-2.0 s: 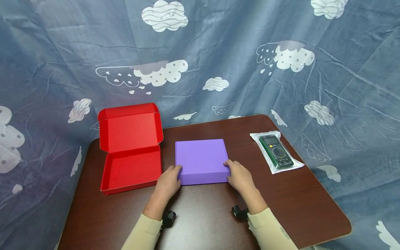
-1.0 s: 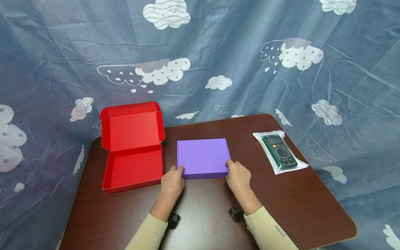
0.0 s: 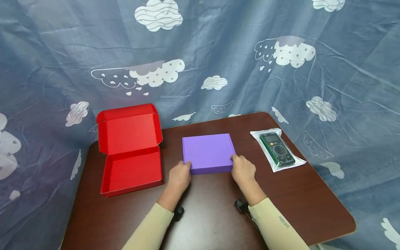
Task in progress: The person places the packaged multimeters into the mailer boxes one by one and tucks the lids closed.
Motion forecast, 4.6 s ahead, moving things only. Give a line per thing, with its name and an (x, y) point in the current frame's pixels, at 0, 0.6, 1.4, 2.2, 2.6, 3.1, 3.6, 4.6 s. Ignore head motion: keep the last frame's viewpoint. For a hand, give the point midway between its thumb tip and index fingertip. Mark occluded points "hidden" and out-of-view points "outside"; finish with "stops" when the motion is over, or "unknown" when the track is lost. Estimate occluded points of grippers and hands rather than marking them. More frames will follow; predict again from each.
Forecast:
purple mailer box: (209, 153) (218, 144) (223, 135) stops
left hand: (196, 169) (209, 159) (216, 153) (217, 151) (216, 150) (216, 151) (216, 150) (210, 152)
right hand: (243, 163) (247, 156) (254, 142) (256, 140) (270, 142) (288, 154) stops

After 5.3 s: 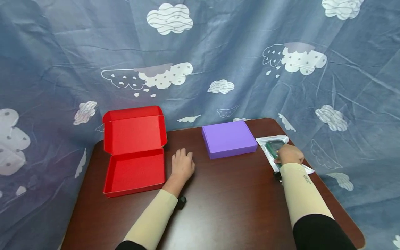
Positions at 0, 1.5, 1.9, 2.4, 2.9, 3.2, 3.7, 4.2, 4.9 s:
left hand: (199, 159) (183, 162) (179, 161) (175, 161) (160, 162) (149, 163) (131, 169) (115, 170) (114, 173)

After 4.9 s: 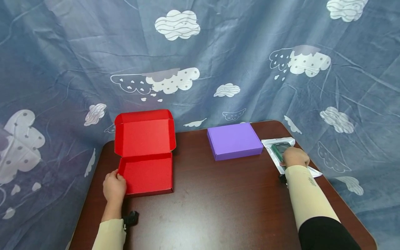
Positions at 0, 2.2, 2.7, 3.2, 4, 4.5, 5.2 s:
red mailer box: (146, 153) (186, 161) (191, 161) stops
left hand: (122, 175) (167, 182) (172, 182) stops

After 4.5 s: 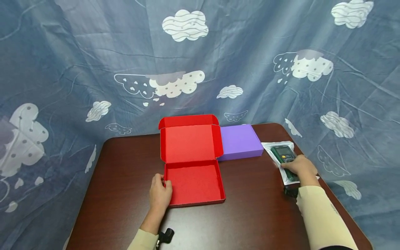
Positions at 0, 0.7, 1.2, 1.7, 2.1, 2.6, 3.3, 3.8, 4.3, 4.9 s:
green multimeter in plastic pouch: (287, 160) (288, 157) (287, 156) (283, 156) (279, 157) (275, 159) (265, 161) (260, 163) (255, 164) (246, 169)
right hand: (301, 166) (302, 163) (299, 162) (296, 160) (294, 159) (290, 160) (278, 164) (273, 165) (269, 167) (260, 171)

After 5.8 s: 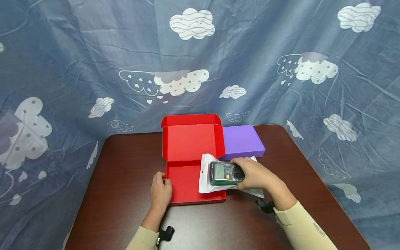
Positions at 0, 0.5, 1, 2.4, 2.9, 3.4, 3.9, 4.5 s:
green multimeter in plastic pouch: (229, 174) (218, 176) (210, 178) (193, 180) (191, 180) (192, 181) (194, 182) (195, 183)
left hand: (173, 179) (173, 179) (173, 179) (173, 178) (173, 178) (173, 178) (173, 178) (166, 166)
right hand: (242, 177) (230, 179) (221, 180) (203, 182) (200, 184) (200, 184) (202, 184) (214, 155)

